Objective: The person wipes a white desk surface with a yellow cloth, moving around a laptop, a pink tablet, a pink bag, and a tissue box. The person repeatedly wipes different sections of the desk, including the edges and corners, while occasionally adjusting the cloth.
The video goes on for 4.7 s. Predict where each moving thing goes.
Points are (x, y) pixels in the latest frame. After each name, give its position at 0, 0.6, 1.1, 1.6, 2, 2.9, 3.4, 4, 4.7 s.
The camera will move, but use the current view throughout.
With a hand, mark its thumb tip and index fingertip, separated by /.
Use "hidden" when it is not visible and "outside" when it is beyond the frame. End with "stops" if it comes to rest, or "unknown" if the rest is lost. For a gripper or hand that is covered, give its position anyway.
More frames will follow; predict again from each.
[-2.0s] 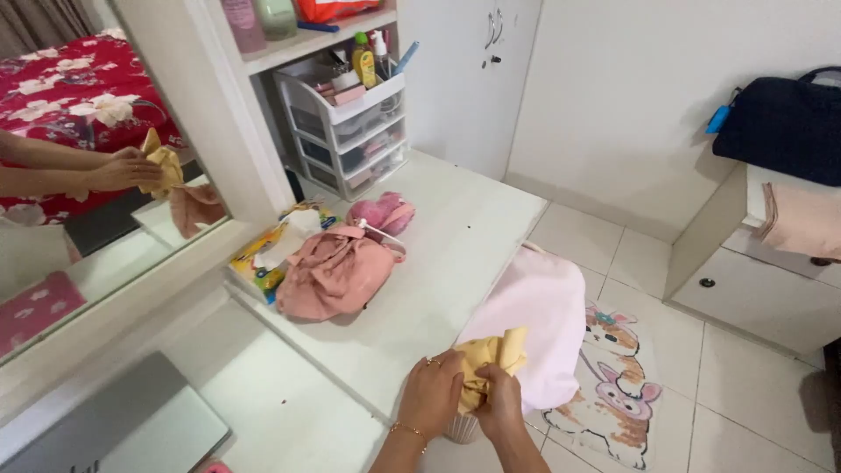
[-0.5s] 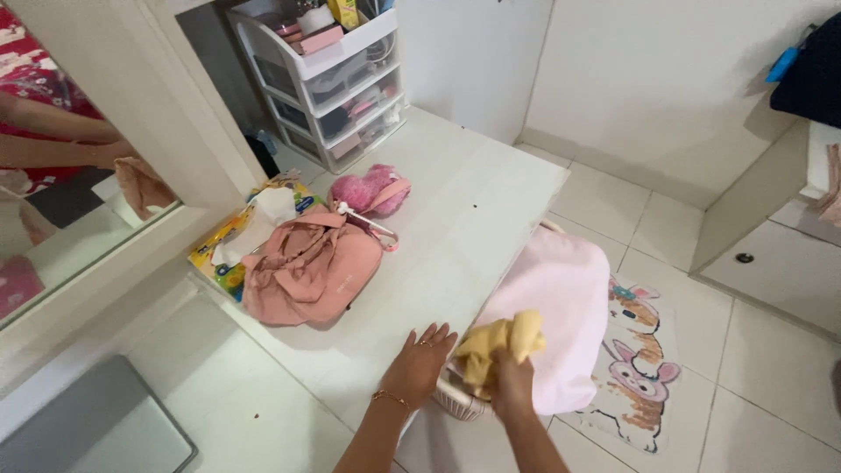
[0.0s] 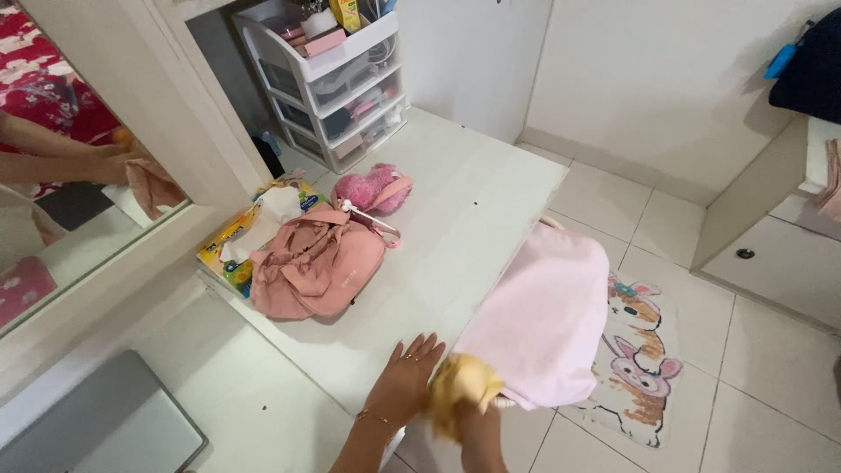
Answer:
yellow cloth: (463, 388) (466, 384) (454, 400) (436, 404) (474, 375) (555, 260) (582, 194) (548, 250) (529, 283)
left hand: (420, 379)/(441, 346) (394, 407)/(419, 374) (388, 417)/(414, 378) (401, 413)/(411, 384) (410, 393)/(416, 363) (474, 285)/(482, 267) (494, 250)/(499, 235) (494, 261)/(499, 244) (466, 306)/(475, 288)
right hand: (464, 409)/(457, 394) (460, 397)/(455, 393) (453, 410)/(458, 412) (434, 411)/(433, 400) (491, 383)/(481, 365) (574, 248)/(557, 248) (582, 186)/(578, 194) (543, 270)/(544, 257) (521, 290)/(520, 288)

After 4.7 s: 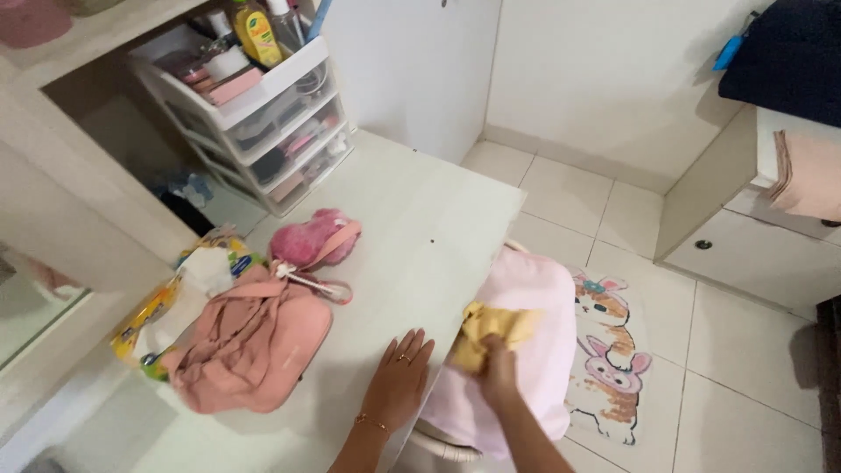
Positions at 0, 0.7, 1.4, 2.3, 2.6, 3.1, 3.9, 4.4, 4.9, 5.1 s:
yellow cloth: (490, 331) (452, 405) (432, 452) (464, 392) (428, 459) (430, 450) (404, 446) outside (364, 465) outside
left hand: (424, 367)/(433, 343) (401, 405)/(414, 375) (399, 423)/(405, 391) (392, 443)/(399, 406) (396, 448)/(399, 408) (353, 465)/(363, 433) outside/(328, 467) outside/(322, 463) outside/(307, 457) outside/(316, 458)
right hand: (482, 341)/(480, 337) (445, 424)/(443, 415) outside/(425, 447) (434, 428)/(446, 407) outside/(420, 464) outside/(430, 448) outside/(408, 443) outside outside outside

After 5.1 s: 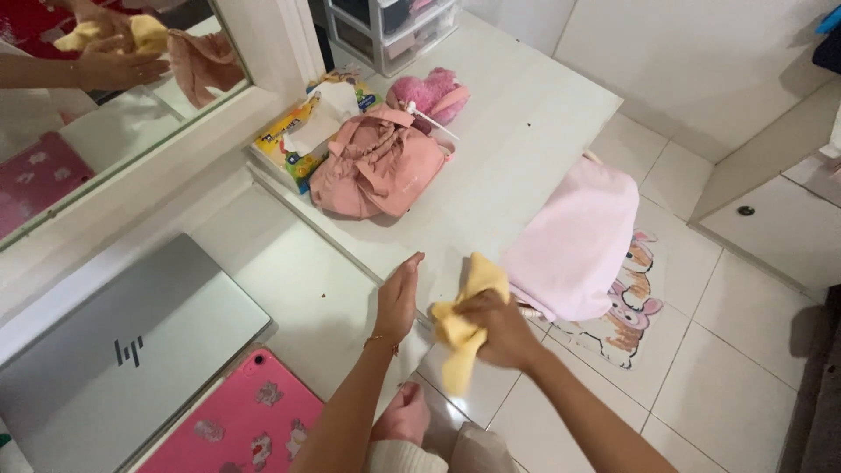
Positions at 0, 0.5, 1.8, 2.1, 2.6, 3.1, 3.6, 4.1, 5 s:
yellow cloth: (467, 313) (459, 308) (487, 275) (483, 254) (486, 263) (489, 265) (483, 263) (485, 267) (490, 210)
left hand: (409, 263)/(421, 253) (416, 263)/(426, 253) (424, 287)/(431, 278) (433, 292)/(430, 274) (430, 294)/(435, 285) (432, 296)/(432, 284) (432, 295)/(433, 282) (432, 295)/(434, 282) (424, 292)/(431, 282)
right hand: (480, 347)/(458, 325) (471, 341)/(446, 318) (472, 316)/(482, 283) (473, 277)/(454, 245) (459, 316)/(455, 289) (474, 318)/(458, 309) (467, 310)/(453, 302) (467, 314)/(457, 304) (471, 207)/(476, 188)

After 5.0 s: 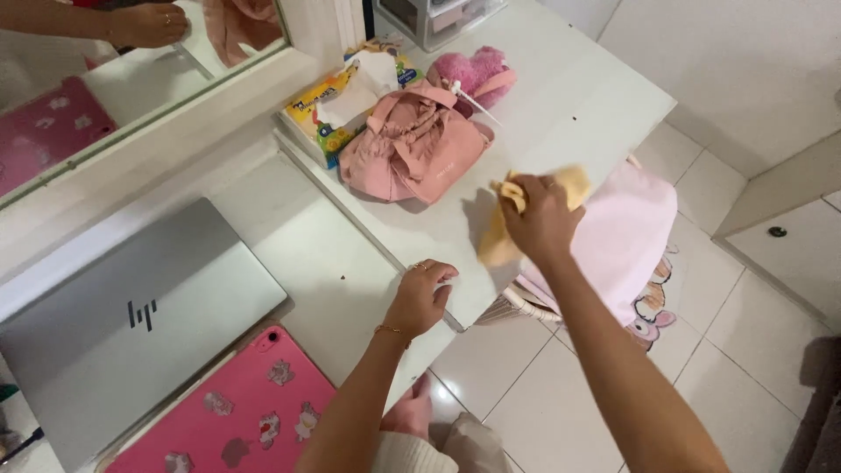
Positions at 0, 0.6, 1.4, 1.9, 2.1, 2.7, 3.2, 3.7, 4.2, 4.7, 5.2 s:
yellow cloth: (526, 208) (483, 255) (346, 243) (356, 289) (356, 298) (378, 284) (365, 303) (369, 316) stops
left hand: (447, 287)/(456, 277) (427, 280)/(436, 278) (291, 308)/(293, 288) (270, 328)/(276, 306) (292, 324)/(295, 306) (360, 335)/(374, 302) (392, 358)/(403, 324) (401, 369)/(402, 372) (404, 362)/(400, 361) (403, 366)/(401, 365) (388, 366)/(396, 373)
right hand: (506, 202)/(514, 183) (461, 304)/(449, 276) (343, 270)/(329, 229) (367, 349)/(350, 326) (386, 355)/(353, 341) (418, 295)/(411, 281) (430, 353)/(421, 343) (420, 377)/(417, 364) (420, 366)/(420, 368) (419, 376)/(417, 374) (414, 386)/(410, 387)

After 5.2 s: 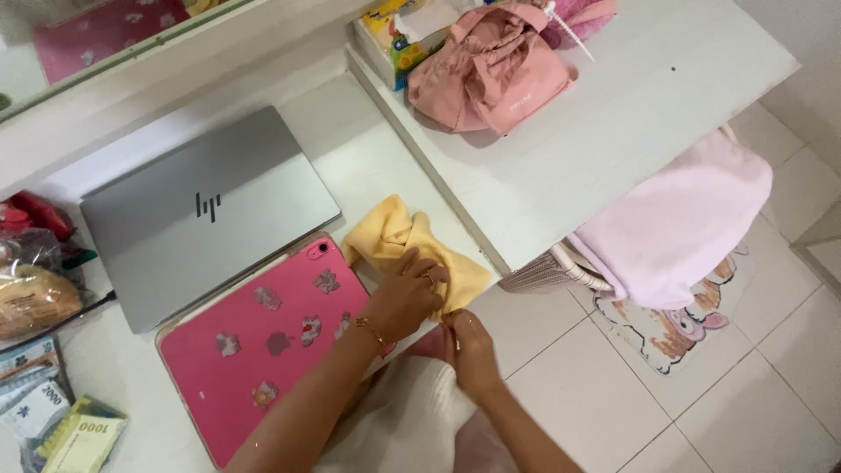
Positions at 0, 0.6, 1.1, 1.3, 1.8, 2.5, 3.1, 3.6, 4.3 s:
yellow cloth: (413, 252) (414, 252) (411, 252) (411, 250) (417, 251) (412, 252) (396, 243) (412, 241) (409, 239)
left hand: (425, 303)/(432, 311) (435, 308)/(436, 307) (425, 301)/(433, 309) (426, 299)/(435, 308) (436, 305)/(440, 302) (431, 310)/(430, 308) (434, 315)/(454, 299) (444, 311)/(449, 310) (448, 309)/(446, 301)
right hand: (449, 325)/(445, 326) (448, 329)/(444, 330) (451, 324)/(447, 326) (452, 316)/(453, 323) (453, 322)/(453, 323) (476, 304)/(477, 284) (450, 327)/(447, 317) (461, 332)/(461, 337) (451, 331)/(454, 333)

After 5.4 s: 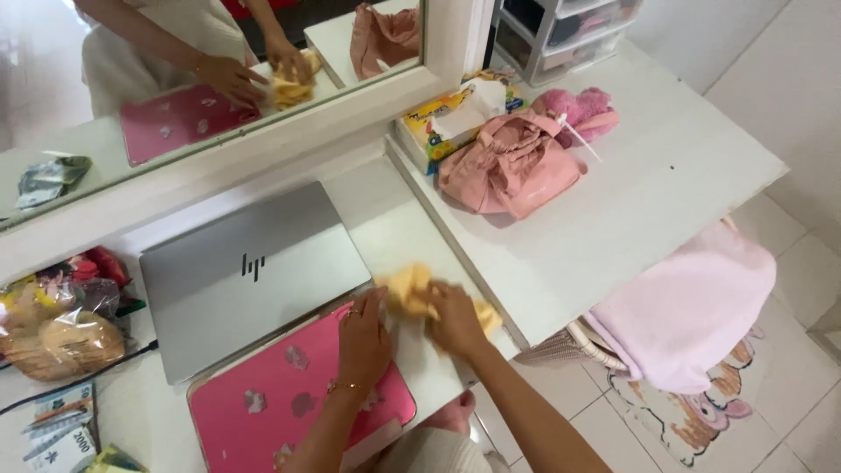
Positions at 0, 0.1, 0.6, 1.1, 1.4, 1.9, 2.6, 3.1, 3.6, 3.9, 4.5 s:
yellow cloth: (423, 294) (433, 337) (532, 256) (535, 308) (574, 255) (584, 279) (615, 225) (653, 194) (702, 141) (669, 156) (691, 163)
left hand: (375, 323)/(385, 291) (378, 328)/(392, 291) (468, 299)/(469, 273) (491, 274)/(479, 246) (506, 282)/(493, 257) (573, 279)/(543, 252) (613, 219)/(615, 191) (642, 169)/(634, 145) (645, 166)/(640, 139) (660, 134)/(649, 114) (672, 115)/(660, 93)
right hand: (427, 320)/(413, 293) (444, 358)/(424, 350) (559, 281)/(553, 240) (525, 309)/(505, 294) (607, 268)/(587, 240) (589, 278)/(584, 274) (631, 239)/(617, 206) (634, 215)/(623, 202) (696, 148)/(703, 134) (690, 175)/(678, 156) (658, 173)/(652, 172)

